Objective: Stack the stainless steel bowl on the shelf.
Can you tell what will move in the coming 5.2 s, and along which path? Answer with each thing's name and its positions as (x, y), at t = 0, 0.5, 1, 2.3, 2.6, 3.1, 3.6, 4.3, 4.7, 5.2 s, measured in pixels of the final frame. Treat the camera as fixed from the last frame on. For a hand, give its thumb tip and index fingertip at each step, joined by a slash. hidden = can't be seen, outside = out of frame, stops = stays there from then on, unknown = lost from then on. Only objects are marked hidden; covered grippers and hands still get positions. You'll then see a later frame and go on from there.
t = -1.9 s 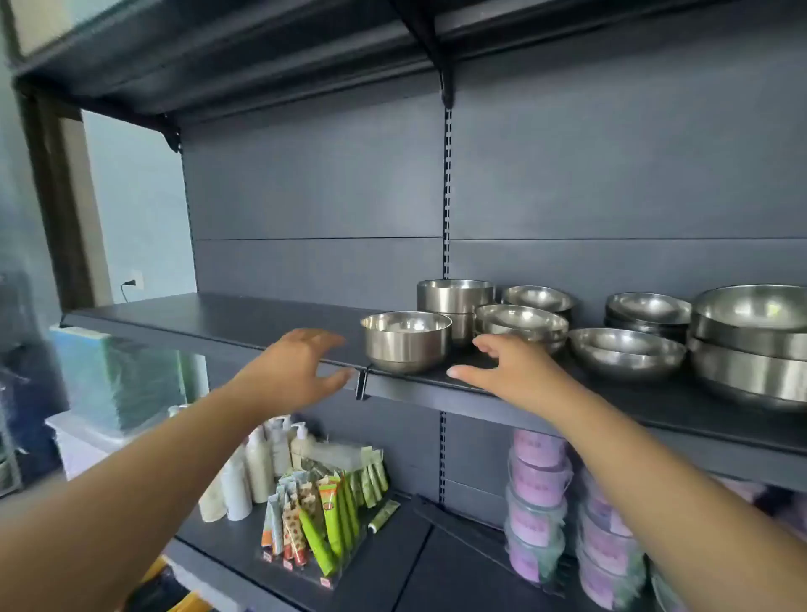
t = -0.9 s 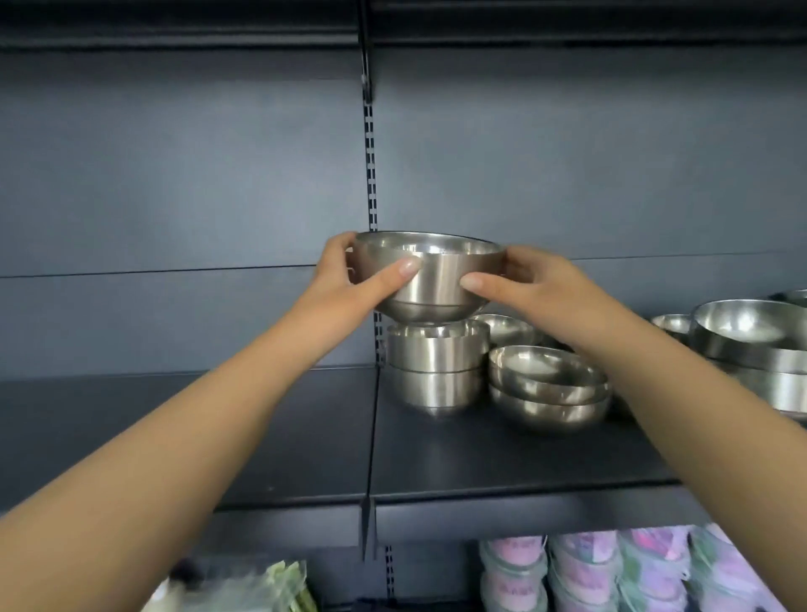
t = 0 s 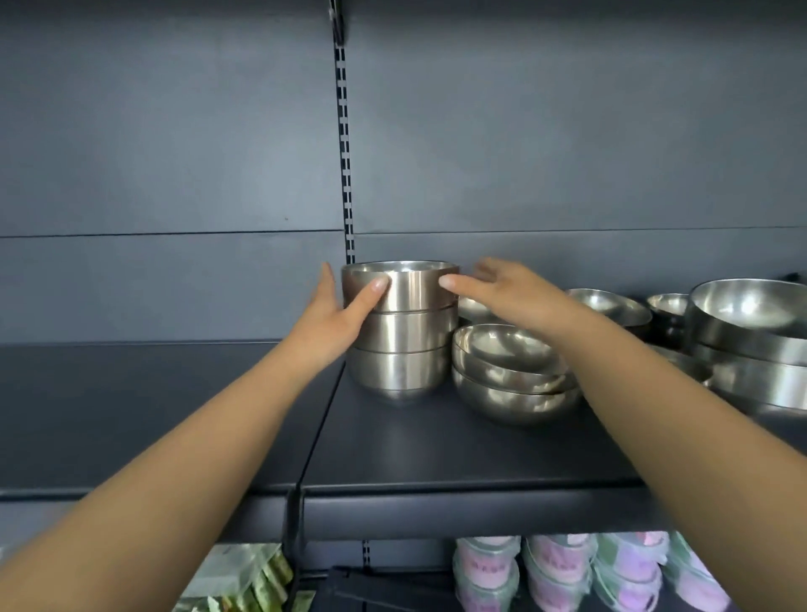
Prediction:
nested pair of small steel bowls: (514, 374) (513, 369) (519, 374) (176, 337) (204, 350) (253, 255) (343, 238) (358, 282) (369, 301) (367, 304)
left hand: (386, 271)/(338, 256) (504, 367)/(489, 347) (517, 380)/(486, 368) (111, 343)/(103, 342) (158, 354)/(153, 349) (222, 245)/(220, 240) (325, 232)/(318, 230) (338, 280)/(343, 280) (358, 305)/(351, 302) (353, 278)/(374, 295)
right hand: (439, 274)/(444, 266) (573, 372)/(579, 348) (552, 379)/(543, 381) (143, 335)/(162, 331) (176, 337)/(191, 339) (235, 227)/(274, 240) (339, 208)/(360, 222) (354, 272)/(387, 285) (376, 284)/(402, 304) (367, 268)/(399, 300)

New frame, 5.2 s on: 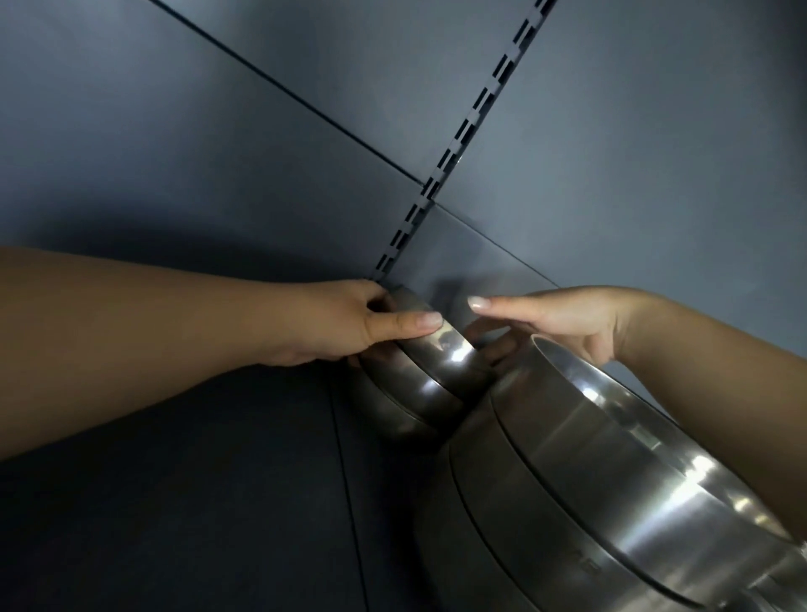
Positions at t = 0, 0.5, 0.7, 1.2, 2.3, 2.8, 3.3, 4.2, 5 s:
nested pair of small steel bowls: (425, 357) (411, 363) (407, 363) (414, 358) (475, 390) stops
shallow rounded steel bowl: (717, 606) (717, 606) (717, 606) (717, 606) (717, 606) (717, 606) (720, 603) outside (581, 251)
left hand: (467, 331)/(424, 330) (421, 353)/(405, 348) (405, 376)/(404, 356) (415, 344)/(406, 347) outside/(729, 294) outside outside/(656, 510) outside (608, 189)/(544, 184)
right hand: (474, 307)/(456, 356) (452, 316)/(454, 364) (438, 340)/(443, 367) (448, 317)/(447, 353) (799, 328)/(746, 362) outside outside/(799, 566) outside (650, 221)/(623, 248)

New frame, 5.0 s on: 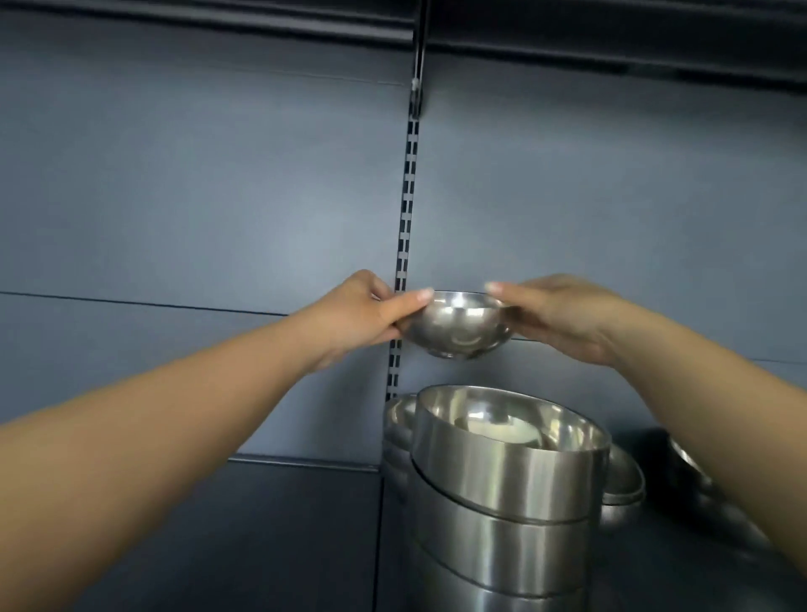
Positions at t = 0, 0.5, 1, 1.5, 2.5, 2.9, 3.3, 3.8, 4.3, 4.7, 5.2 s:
shallow rounded steel bowl: (456, 323) (446, 370) (422, 391) (421, 393) hidden hidden hidden hidden hidden (528, 413) (528, 413)
nested pair of small steel bowls: (622, 486) (622, 486) (622, 486) (622, 486) (622, 486) (622, 486) (622, 486) (622, 486) (622, 486) (602, 474) (588, 468)
left hand: (430, 290)/(403, 303) (413, 342)/(405, 351) (397, 363)/(417, 379) (391, 358)/(402, 379) unknown
right hand: (478, 289)/(481, 308) (456, 337)/(463, 369) (457, 358)/(494, 421) (459, 366)/(472, 410) unknown

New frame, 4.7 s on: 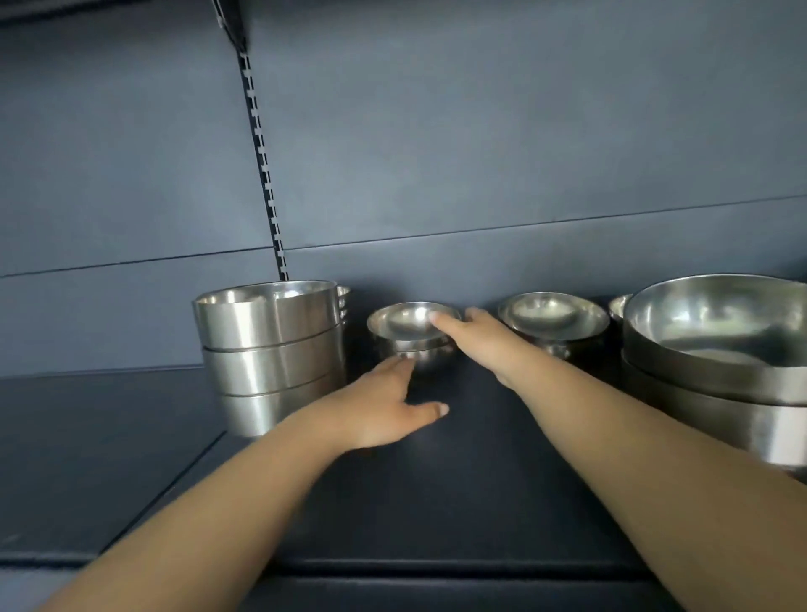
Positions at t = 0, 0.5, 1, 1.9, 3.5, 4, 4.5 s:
nested pair of small steel bowls: (414, 333) (415, 333) (426, 341) (387, 166) (312, 275) stops
left hand: (451, 403)/(420, 347) (442, 365)/(365, 318) (426, 331)/(369, 321) (353, 100)/(355, 146) (240, 231)/(281, 246) unknown
right hand: (427, 309)/(457, 308) (417, 341)/(455, 297) (430, 316)/(444, 317) (411, 115)/(418, 134) (321, 240)/(323, 262) unknown

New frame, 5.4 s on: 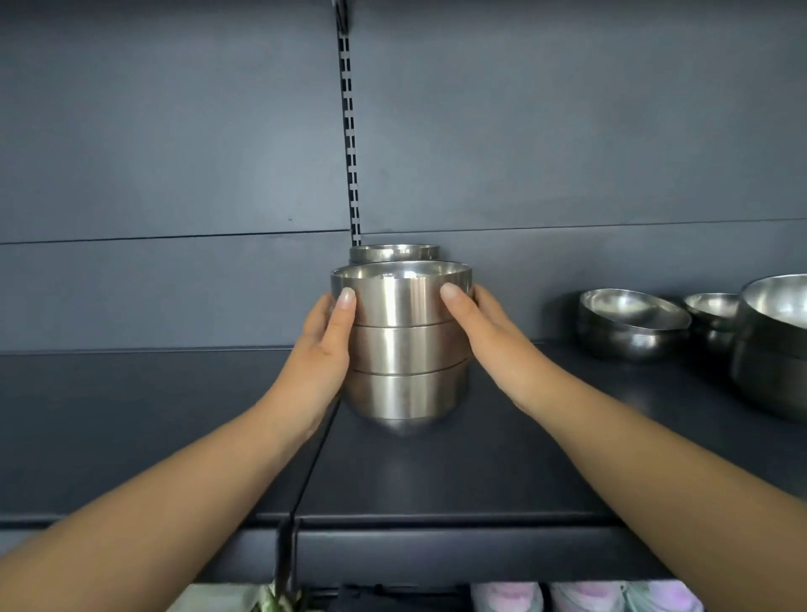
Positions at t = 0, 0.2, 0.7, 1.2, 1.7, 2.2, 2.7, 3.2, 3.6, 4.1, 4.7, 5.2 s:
nested pair of large steel bowls: (774, 344) (774, 344) (774, 344) (776, 344) (760, 350) (759, 353) (701, 367) (528, 211) (389, 188) (389, 220) stops
left hand: (362, 275)/(353, 280) (363, 328)/(334, 290) (765, 450)/(713, 441) outside/(766, 326) outside/(746, 302) outside/(741, 311) outside/(727, 332) (628, 167)/(559, 136) (421, 134)/(366, 188) (394, 193)/(337, 185) (408, 239)/(340, 233) (410, 250)/(328, 234)
right hand: (437, 281)/(428, 277) (523, 322)/(512, 321) outside outside outside outside outside (686, 170)/(666, 153) (448, 148)/(440, 154) (438, 201)/(430, 206) (422, 247)/(430, 225) (425, 252)/(443, 218)

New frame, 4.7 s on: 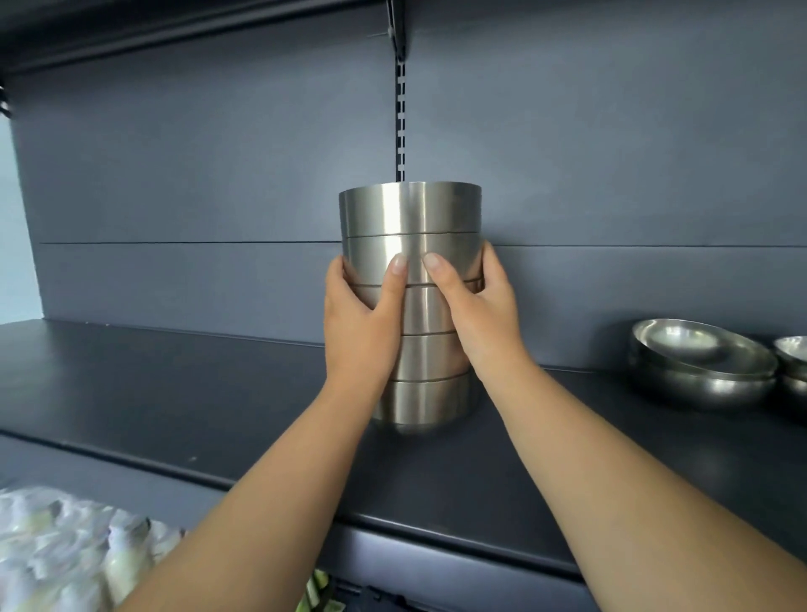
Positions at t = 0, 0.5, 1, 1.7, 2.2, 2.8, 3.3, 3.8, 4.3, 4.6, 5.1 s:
nested pair of large steel bowls: (411, 235) (411, 237) (391, 229) stops
nested pair of rounded steel bowls: (701, 362) (701, 362) (701, 362) (690, 357) (663, 356) (641, 363) (549, 347) (537, 346) stops
nested pair of rounded steel bowls: (793, 370) (793, 370) (793, 370) (793, 370) (793, 370) (793, 370) (793, 370) (793, 370) (806, 371) (794, 373) (688, 395)
left hand: (400, 252)/(354, 244) (402, 262)/(343, 244) (548, 370)/(488, 293) (670, 336)/(654, 328) (675, 356)/(632, 331) (635, 353)/(613, 345) (552, 416)/(509, 402) (703, 388)/(660, 392) outside/(796, 355) (795, 383)/outside (731, 372)/(714, 377)
right hand: (418, 260)/(437, 239) (418, 264)/(447, 233) (605, 312)/(585, 326) (738, 328)/(706, 335) (678, 366)/(686, 339) (664, 359)/(653, 344) (552, 343)/(553, 333) (713, 313)/(736, 295) outside outside (790, 423)/(774, 387)

